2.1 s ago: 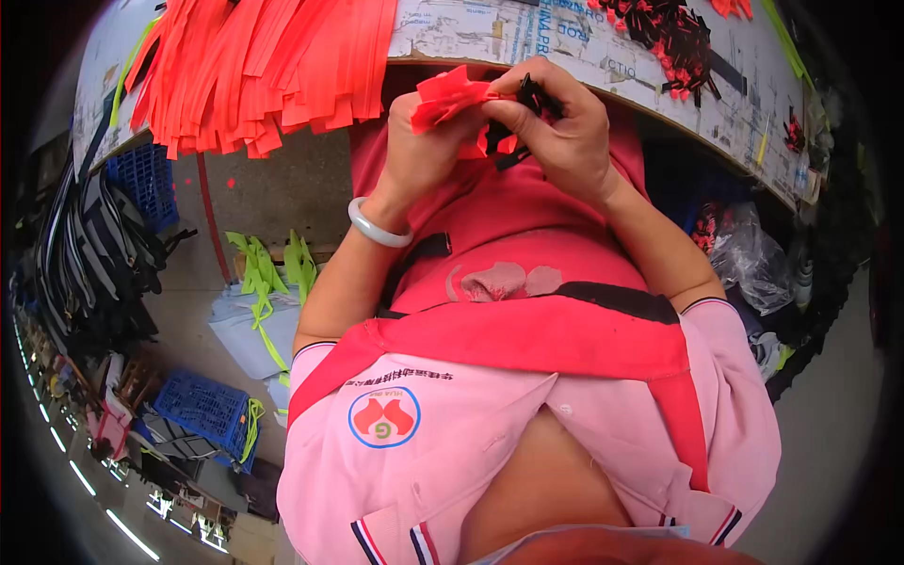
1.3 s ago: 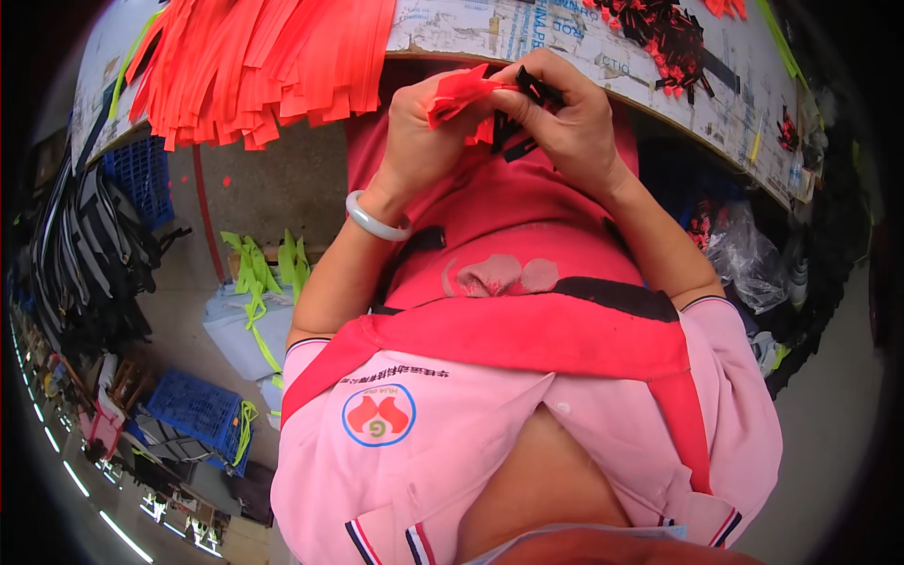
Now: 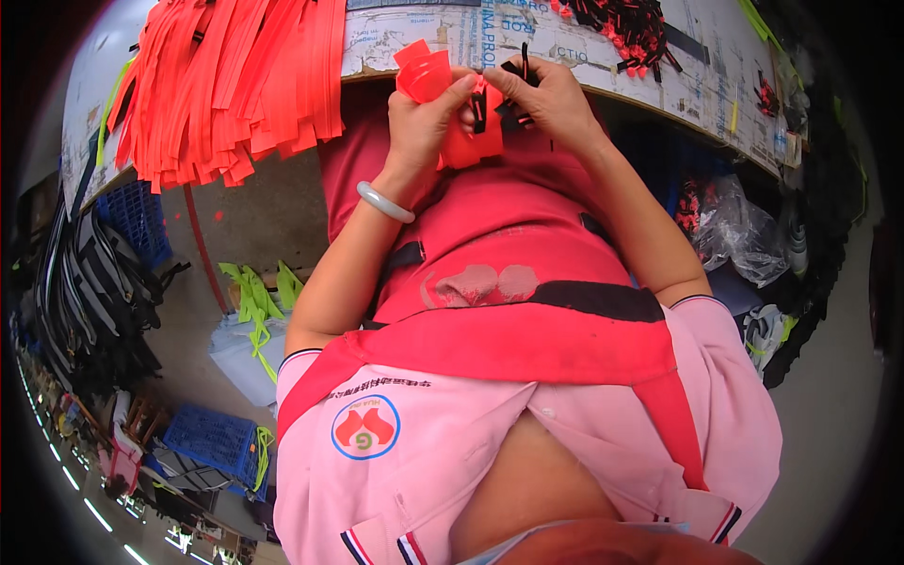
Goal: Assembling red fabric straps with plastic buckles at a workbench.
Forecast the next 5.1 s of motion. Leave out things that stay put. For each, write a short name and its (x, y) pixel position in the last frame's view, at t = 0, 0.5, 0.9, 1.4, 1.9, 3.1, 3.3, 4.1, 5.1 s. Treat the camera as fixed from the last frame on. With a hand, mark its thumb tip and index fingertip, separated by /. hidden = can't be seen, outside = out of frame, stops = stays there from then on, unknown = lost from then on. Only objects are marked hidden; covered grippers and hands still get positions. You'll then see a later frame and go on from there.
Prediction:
bundle of red fabric straps: (425, 78) (433, 88) (325, 111) (348, 124) (368, 114) (363, 92) (370, 96) (381, 97) (359, 99)
bunch of black pull tabs: (520, 85) (477, 165) (483, 82) outside (313, 84) (456, 73) (457, 86) (466, 106) (498, 109)
red fabric strap: (483, 130) (475, 127) (435, 50) (234, 33) (223, 104) (223, 104) (223, 104) hidden hidden
red fabric strap: hidden hidden hidden hidden hidden (420, 130) (427, 131) (426, 137) (405, 143)
red slider with black tab: (479, 109) (471, 138) (439, 92) hidden hidden hidden hidden hidden hidden
left hand: (470, 82)/(472, 77) (471, 97)/(473, 95) (349, 88)/(361, 86) (379, 112)/(390, 111) (410, 107)/(419, 102) (423, 100)/(415, 82) (425, 109)/(419, 98) (423, 106)/(422, 105) (406, 101)/(410, 99)
right hand: (490, 73)/(498, 90) (452, 161)/(449, 149) (445, 74)/(454, 76) outside (295, 91)/(289, 82) (423, 81)/(429, 78) (434, 86)/(436, 84) (437, 106)/(452, 104) (465, 104)/(460, 124)

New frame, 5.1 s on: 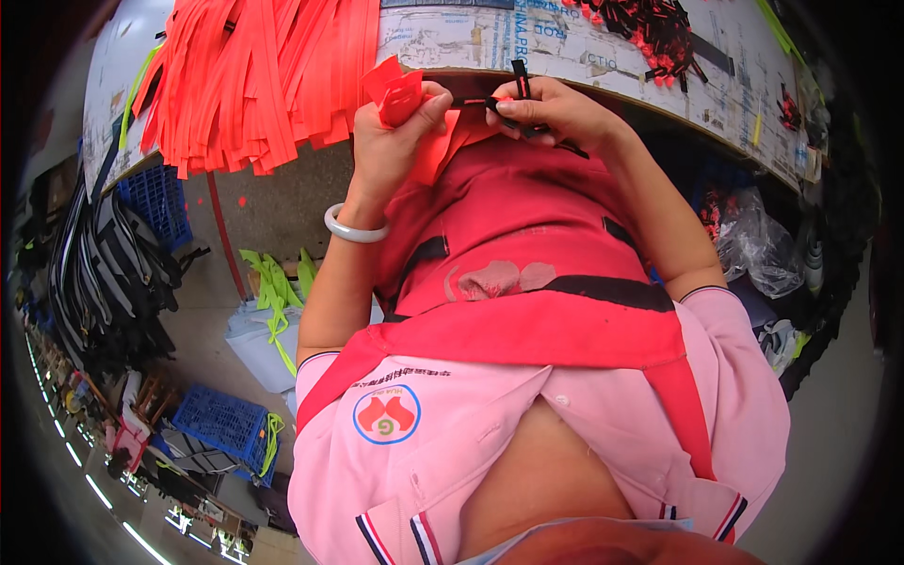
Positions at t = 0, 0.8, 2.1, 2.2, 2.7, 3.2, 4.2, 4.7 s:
bundle of red fabric straps: (397, 95) (381, 100) (390, 107) (408, 102) (426, 98) (413, 95) (397, 95) (422, 104)
bunch of black pull tabs: (531, 113) (493, 142) (548, 87) (531, 94) (524, 104) (545, 93) (524, 106) (518, 108)
red fabric strap: (441, 141) (441, 139) (450, 137) (456, 144) (463, 150) (461, 147) (475, 132) (463, 102)
red slider with black tab: (475, 102) (468, 89) (513, 66) (480, 97) (480, 101) (490, 110) (471, 138) (474, 135)
left hand: (443, 100)/(447, 98) (431, 95)/(435, 91) (443, 102)/(453, 90) (461, 103)/(469, 88) (471, 108)/(479, 102) (469, 102)/(472, 88) (450, 107)/(464, 103) (466, 115)/(469, 104)
right hand: (500, 106)/(494, 125) (498, 146)/(480, 131) (521, 53)/(491, 65) (494, 79)/(480, 83) (489, 91)/(479, 97) (512, 71)/(510, 82) (485, 110)/(491, 112) (478, 110)/(475, 93)

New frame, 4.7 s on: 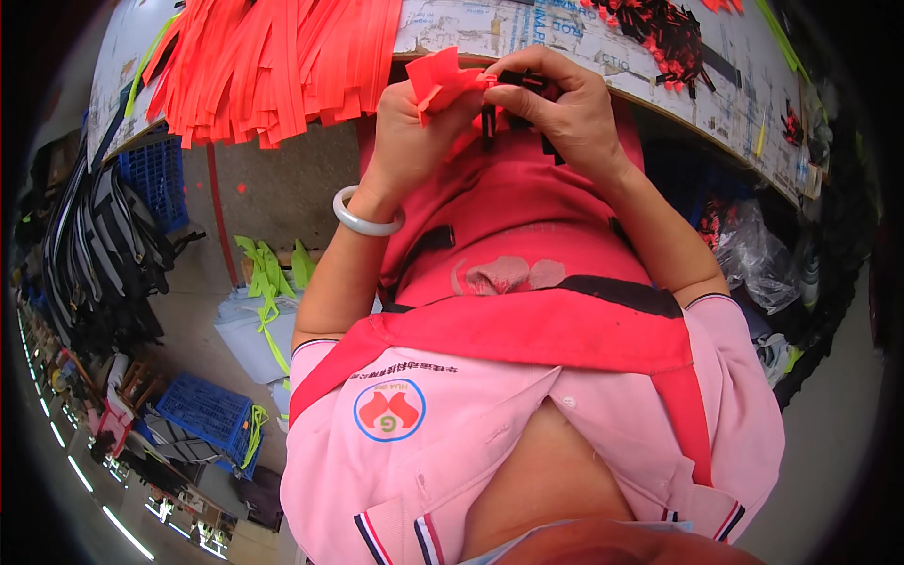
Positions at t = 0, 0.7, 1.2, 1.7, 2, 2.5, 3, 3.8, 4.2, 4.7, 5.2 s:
bundle of red fabric straps: (439, 83) (445, 96) (449, 102) (459, 99) (462, 95) (439, 84) (427, 81) (413, 84) (415, 81) (407, 81) (407, 95)
bunch of black pull tabs: (534, 93) (537, 112) (534, 113) (536, 117) (534, 110) (534, 110) (531, 104) (509, 98) (507, 100) (517, 104) (512, 105)
red fabric strap: (480, 85) (478, 91) (484, 96) (491, 102) (493, 99) (478, 127) (475, 136) stops
red slider with black tab: (489, 117) (487, 129) (487, 134) (492, 137) (494, 135) (486, 130) (495, 129) (470, 129) (470, 125) (467, 123) (471, 135)
left hand: (482, 97)/(485, 88) (481, 107)/(493, 93) (486, 109)/(497, 107) (486, 114)/(495, 108) (484, 108)/(499, 102) (491, 91)/(490, 92) (484, 97)/(485, 89) (465, 85)/(468, 88) (462, 83)/(466, 83) (460, 84)/(462, 87) (468, 104)/(468, 96)
right hand: (495, 92)/(493, 77) (502, 120)/(497, 92) (498, 119)/(498, 98) (504, 123)/(502, 103) (500, 116)/(500, 100) (504, 118)/(502, 102) (499, 98)/(502, 99) (476, 102)/(477, 97) (473, 106)/(474, 101) (485, 101)/(481, 102) (486, 103)/(478, 104)

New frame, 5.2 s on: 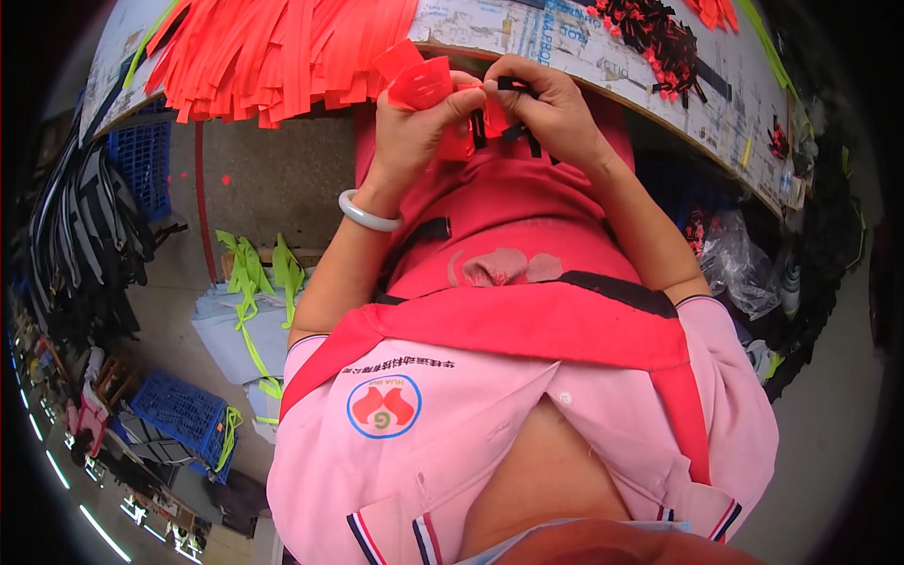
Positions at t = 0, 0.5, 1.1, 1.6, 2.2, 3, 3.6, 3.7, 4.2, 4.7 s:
bundle of red fabric straps: (418, 81) (419, 80) (315, 109) (341, 88) (385, 60) (395, 57) (384, 55) (403, 58) (404, 56) (416, 59)
bunch of black pull tabs: (520, 99) (496, 124) (504, 24) (448, 5) (482, 42) (510, 55) (505, 55) (506, 54) (509, 62) (503, 67)
red fabric strap: (483, 117) (476, 135) outside (350, 12) (350, 12) hidden hidden hidden hidden hidden
red fabric strap: hidden hidden (484, 171) (450, 181) (443, 131) (429, 101) (446, 102) (447, 108) stops
red slider with black tab: (477, 124) (460, 140) (455, 37) hidden hidden hidden hidden hidden hidden hidden
left hand: (478, 93)/(477, 87) (469, 83)/(470, 89) (326, 81)/(345, 81) (381, 79)/(382, 77) (418, 56)/(443, 56) (414, 51)/(452, 58) (418, 43)/(447, 47) (431, 52)/(455, 57) (443, 61)/(450, 56) (461, 75)/(459, 67)
right hand: (495, 95)/(487, 95) (486, 125)/(475, 109) (461, 9)/(461, 14) outside (450, 54)/(446, 55) (474, 57)/(467, 50) (473, 52)/(466, 58) (474, 53)/(468, 64) (478, 61)/(472, 72) (481, 70)/(478, 71)

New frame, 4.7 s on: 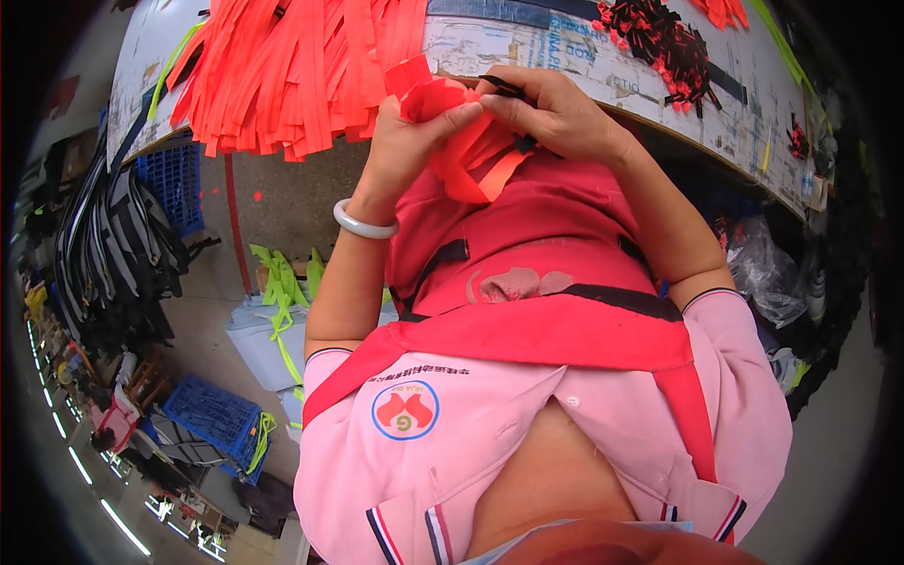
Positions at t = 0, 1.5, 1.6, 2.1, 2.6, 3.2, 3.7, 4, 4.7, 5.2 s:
bundle of red fabric straps: (427, 96) (441, 94) (439, 96) (416, 108) (426, 119) (448, 118) (445, 113) (457, 116) (438, 119) (433, 118)
bunch of black pull tabs: (511, 99) (514, 133) (523, 139) (549, 151) (537, 144) (575, 129) (551, 142) (548, 143) (556, 150) (553, 152)
red fabric strap: (463, 144) (475, 159) (476, 163) (479, 147) (484, 149) (498, 149) (494, 151) (496, 152) stops
red slider with black tab: hidden (492, 107) (488, 101) (482, 101) (480, 104) (537, 92) (514, 117) (517, 124) (513, 147) (503, 155)
left hand: (471, 110)/(469, 100) (481, 105)/(483, 91) (479, 104)/(482, 92) (463, 103)/(465, 91) (472, 113)/(474, 101) (496, 123)/(499, 100) (495, 117)/(500, 110) (498, 121)/(506, 115) (486, 125)/(490, 117) (484, 131)/(491, 129)
right hand: (489, 104)/(488, 103) (483, 121)/(483, 124) (489, 132)/(489, 134) (512, 107)/(492, 122) (506, 100)/(484, 102) (550, 75)/(526, 84) (519, 106)/(507, 109) (520, 107)/(508, 110) (519, 126)/(512, 127) (515, 140)/(514, 140)

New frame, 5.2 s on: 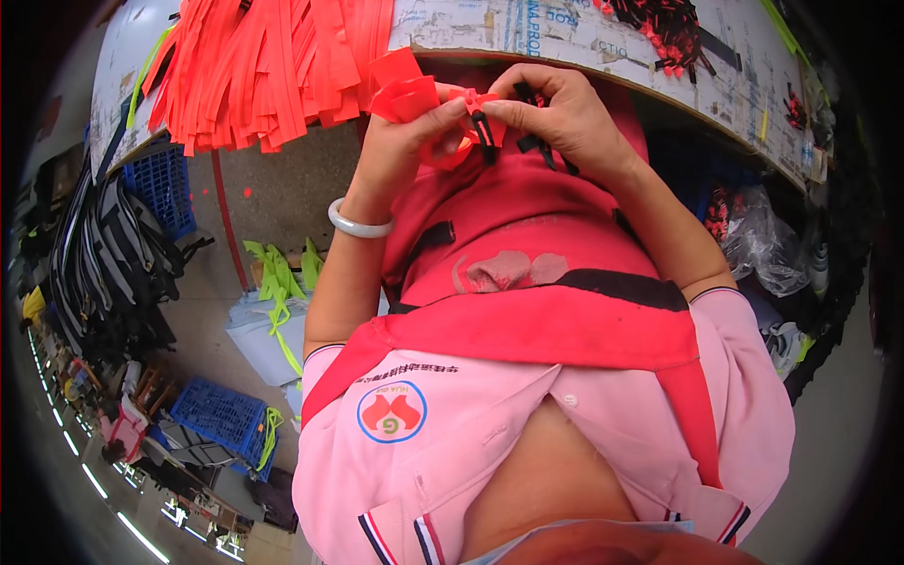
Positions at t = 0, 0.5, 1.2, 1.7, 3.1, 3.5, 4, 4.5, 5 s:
bundle of red fabric straps: (404, 93) (405, 96) (401, 95) (412, 99) (400, 97) (404, 103) (418, 109) (428, 112) (438, 105)
bunch of black pull tabs: (535, 120) (534, 120) (533, 123) (531, 122) (521, 117) stops
red fabric strap: (480, 120) (482, 129) (482, 132) (481, 137) (475, 132) (472, 116) (461, 105) (457, 107) (468, 107)
red slider with black tab: (482, 126) (473, 140) (471, 141) (477, 150) (477, 138) (470, 130) (474, 144) stops
left hand: (459, 102)/(468, 100) (461, 110)/(467, 108) (450, 109)/(466, 105) (461, 119)/(469, 116) (449, 110)/(459, 105) (449, 106)/(456, 97) (467, 117)/(472, 101) (464, 119)/(470, 109) (476, 113)/(478, 106)
right hand: (493, 109)/(493, 110) (490, 120)/(495, 124) (488, 117)/(493, 119) (492, 125)/(496, 126) (478, 107)/(481, 108) (479, 93)/(472, 87) (473, 119)/(476, 101) (470, 124)/(469, 105) (477, 118)/(478, 104)

